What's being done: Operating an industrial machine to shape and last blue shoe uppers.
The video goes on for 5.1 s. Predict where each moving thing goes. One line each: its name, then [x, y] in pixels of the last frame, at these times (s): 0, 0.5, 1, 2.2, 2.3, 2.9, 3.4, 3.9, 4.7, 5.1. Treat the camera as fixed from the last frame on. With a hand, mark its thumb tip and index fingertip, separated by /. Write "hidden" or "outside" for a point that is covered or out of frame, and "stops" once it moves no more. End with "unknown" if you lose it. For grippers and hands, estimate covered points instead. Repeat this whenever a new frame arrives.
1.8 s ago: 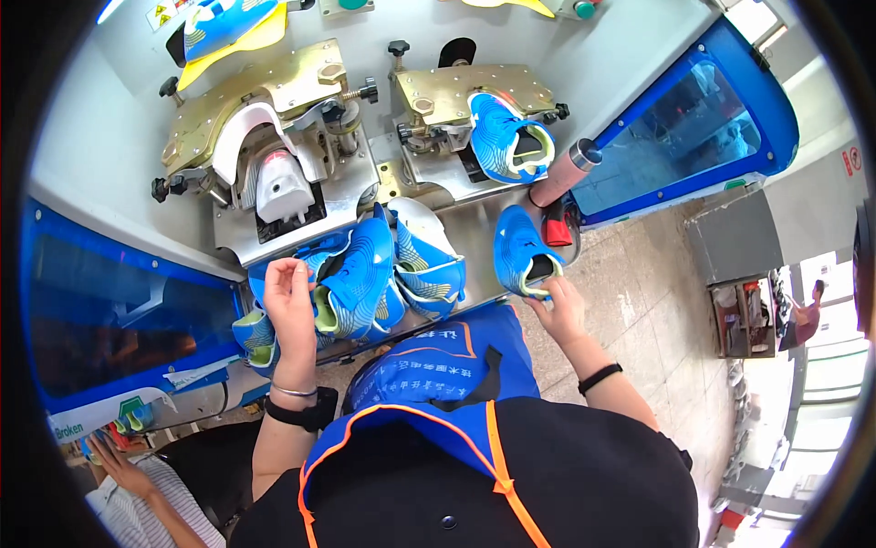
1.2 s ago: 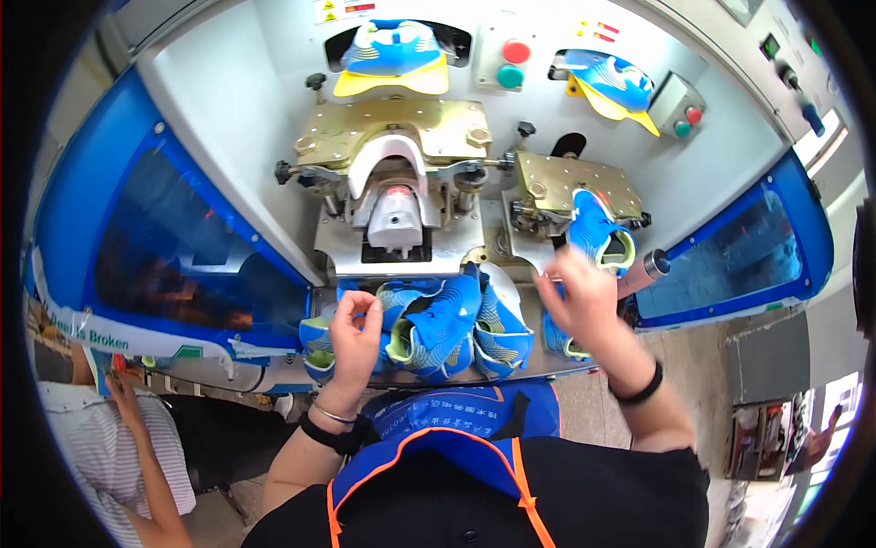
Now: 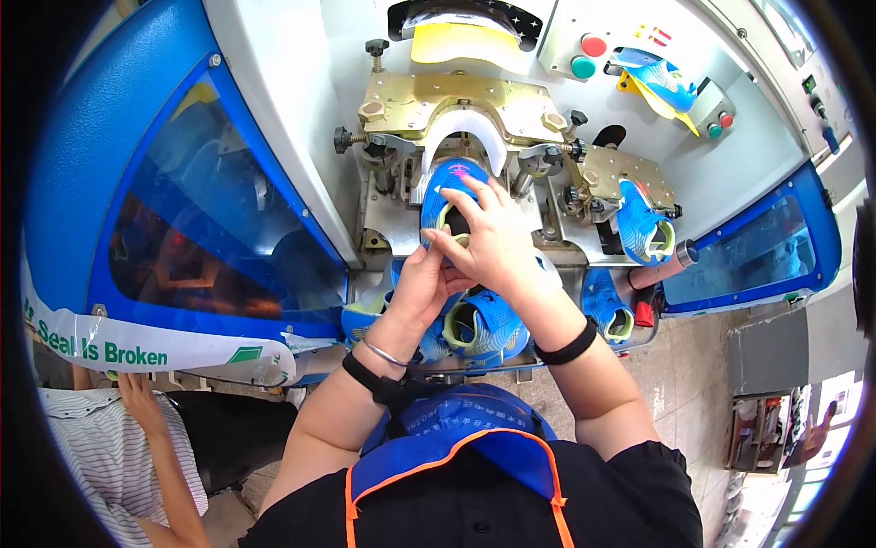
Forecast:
blue shoe upper with green lining: [643, 223] [643, 223] [643, 223] [643, 223] [643, 223] [613, 272] [615, 291] [618, 328] [618, 328] [608, 275]
blue shoe upper with green lining: hidden hidden hidden [575, 252] [584, 246] [500, 235] [531, 235] [472, 39] [465, 12] [465, 12]
left hand: [437, 232]/[457, 233] [435, 230]/[463, 232] [434, 233]/[458, 235] [558, 317]/[551, 331] [564, 317]/[560, 333] [522, 236]/[538, 225] [549, 251]/[552, 225] [385, 329]/[413, 304] [485, 274]/[509, 279] [616, 319]/[617, 334]
right hand: [437, 232]/[453, 191] [435, 226]/[450, 196] [436, 229]/[451, 202] [604, 269]/[598, 261] [620, 258]/[609, 252] [624, 317]/[640, 300] [612, 342]/[620, 318] [489, 49]/[507, 29] [621, 201]/[623, 202] [610, 297]/[608, 274]

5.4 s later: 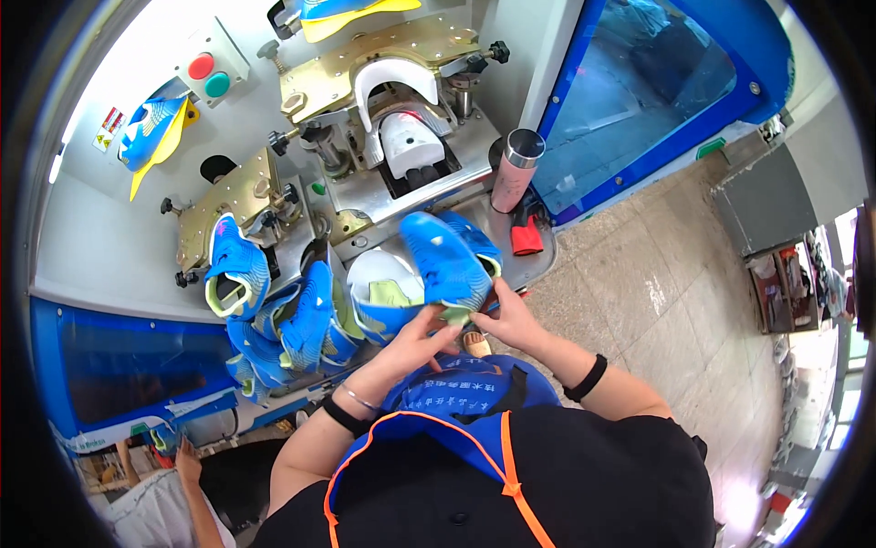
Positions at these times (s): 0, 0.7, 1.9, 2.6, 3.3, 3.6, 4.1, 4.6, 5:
blue shoe upper with green lining: [446, 264] [472, 253] [446, 252] [433, 254] [524, 276] [526, 274] [495, 237] [429, 272] [420, 285]
left hand: [456, 324]/[452, 311] [469, 285]/[447, 262] [414, 309]/[412, 299] [445, 314]/[449, 282] [498, 262]/[504, 235] [494, 267]/[502, 253] [385, 243]/[388, 217] [352, 240]/[372, 206] [374, 231]/[379, 205]
right hand: [470, 314]/[479, 290] [505, 273]/[506, 251] [480, 174]/[496, 185] [469, 319]/[463, 300] [549, 334]/[547, 325] [550, 326]/[548, 318] [576, 256]/[555, 287] [544, 271]/[527, 319] [538, 295]/[510, 323]

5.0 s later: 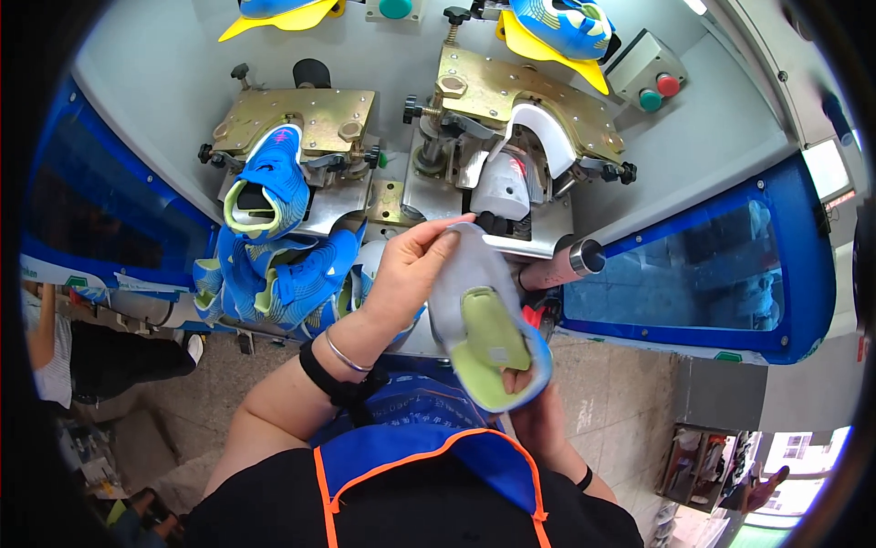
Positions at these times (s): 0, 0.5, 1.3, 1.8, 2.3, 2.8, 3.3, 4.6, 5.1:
blue shoe upper with green lining: [489, 318] [507, 246] [400, 285] [511, 318] [525, 284] [528, 282] [527, 283] [516, 294] [579, 364]
blue shoe upper with green lining: [561, 26] [561, 26] [560, 57] [506, 204] [505, 178] [505, 179] [505, 181] [503, 175] [505, 194]
left hand: [458, 237]/[472, 214] [494, 303]/[476, 258] [346, 244]/[364, 231] [506, 254]/[510, 262] [495, 222]/[508, 235] [498, 223]/[512, 238] [496, 224]/[510, 240] [478, 225]/[494, 244] [488, 333]/[494, 332]
right hand: [558, 373]/[516, 381] [482, 343]/[501, 317] [553, 95]/[580, 88] [512, 270]/[529, 255] [496, 208]/[510, 179] [501, 208]/[511, 182] [500, 210]/[513, 183] [505, 213]/[540, 174] [595, 331]/[588, 317]

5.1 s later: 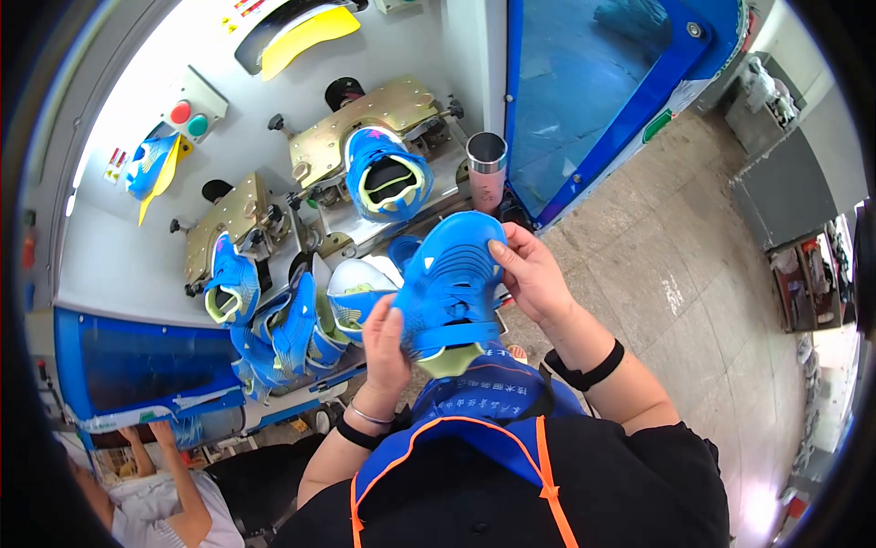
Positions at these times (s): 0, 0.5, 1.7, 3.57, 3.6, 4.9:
blue shoe upper with green lining: [452, 292] [451, 348] [315, 387] [440, 357] [439, 358] [383, 351]
blue shoe upper with green lining: [386, 174] [386, 174] [386, 174] [424, 250] [425, 249] [359, 211]
left hand: [384, 305]/[401, 300] [443, 329]/[425, 282] [294, 354]/[298, 339] [420, 305]/[427, 280] [421, 307]/[429, 281] [330, 310]/[329, 262]
right hand: [493, 242]/[484, 233] [464, 296]/[449, 263] [536, 279]/[530, 305] [415, 187]/[394, 194] [414, 185]/[394, 191] [300, 146]/[302, 146]

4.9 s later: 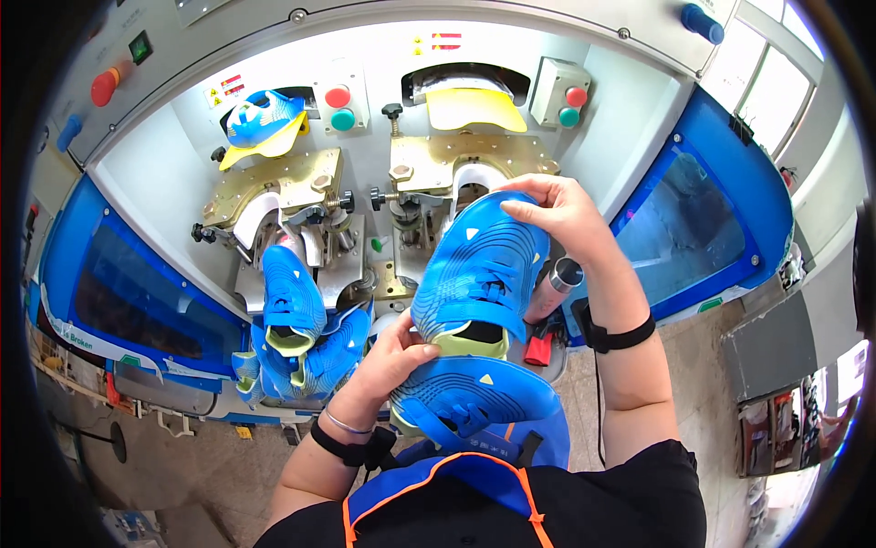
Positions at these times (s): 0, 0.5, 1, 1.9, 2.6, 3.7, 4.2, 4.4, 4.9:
blue shoe upper with green lining: [292, 301] [292, 301] [292, 301] [292, 301] [292, 301] [482, 353] [456, 330] [459, 330] [501, 344]
blue shoe upper with green lining: [474, 399] [501, 311] [486, 222] [408, 394] [322, 493] [235, 376] [272, 400] [290, 398] [301, 402]
blue shoe upper with green lining: [480, 274] [453, 175] [476, 124] [480, 95] stops
left hand: [440, 349]/[443, 306] [434, 249]/[444, 228] [425, 174]/[464, 183] [361, 357]/[393, 359] [288, 464]/[292, 447] [244, 332]/[262, 309] [279, 344]/[300, 323] [295, 346]/[316, 324] [294, 355]/[316, 344]
right hand: [503, 206]/[495, 204] [507, 296]/[496, 271] [490, 147]/[488, 134] [546, 142]/[565, 117] [446, 417]/[439, 413] [456, 402]/[478, 398] [478, 379]/[483, 347] [484, 365]/[487, 354] [496, 387]/[505, 373]

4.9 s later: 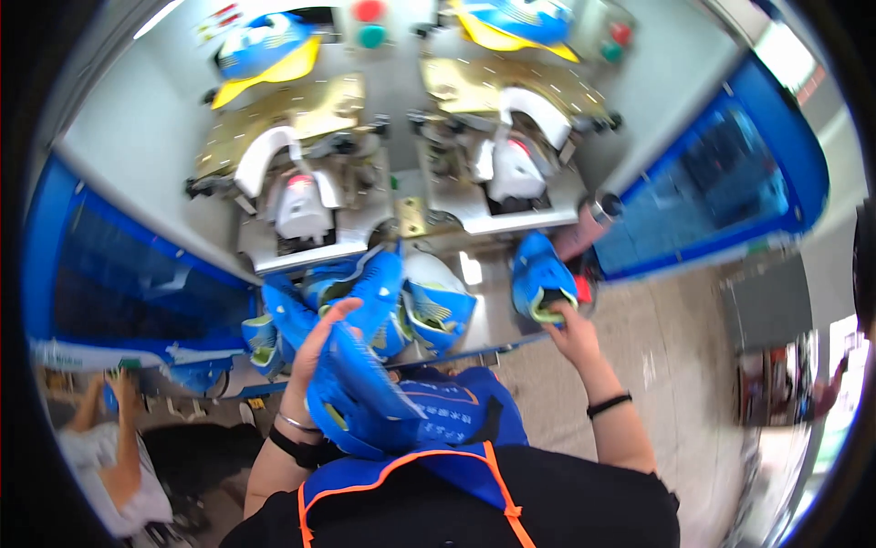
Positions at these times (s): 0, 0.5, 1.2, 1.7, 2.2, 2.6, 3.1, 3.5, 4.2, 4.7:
blue shoe upper with green lining: [349, 377] [271, 386] [300, 376] [314, 317] [311, 305] [307, 304] [313, 307] [322, 323] [262, 286] [214, 87]
blue shoe upper with green lining: [264, 45] [264, 45] [297, 257] [285, 225] [281, 217] [273, 218] [273, 221] [287, 226] [270, 240] [256, 253]
left hand: [332, 321]/[357, 302] [235, 316]/[268, 300] [267, 311]/[295, 292] [263, 270]/[299, 263] [260, 264]/[295, 257] [258, 264]/[293, 258] [267, 270]/[293, 262] [272, 279]/[302, 274] [224, 293]/[247, 278] [220, 321]/[236, 320]
right hand: [544, 328]/[553, 312] [254, 113]/[245, 82] [307, 331]/[310, 322] [269, 261]/[260, 228] [247, 248]/[252, 218] [245, 249]/[249, 221] [251, 252]/[252, 227] [268, 275]/[272, 236] [307, 391]/[292, 365] [225, 94]/[241, 61]

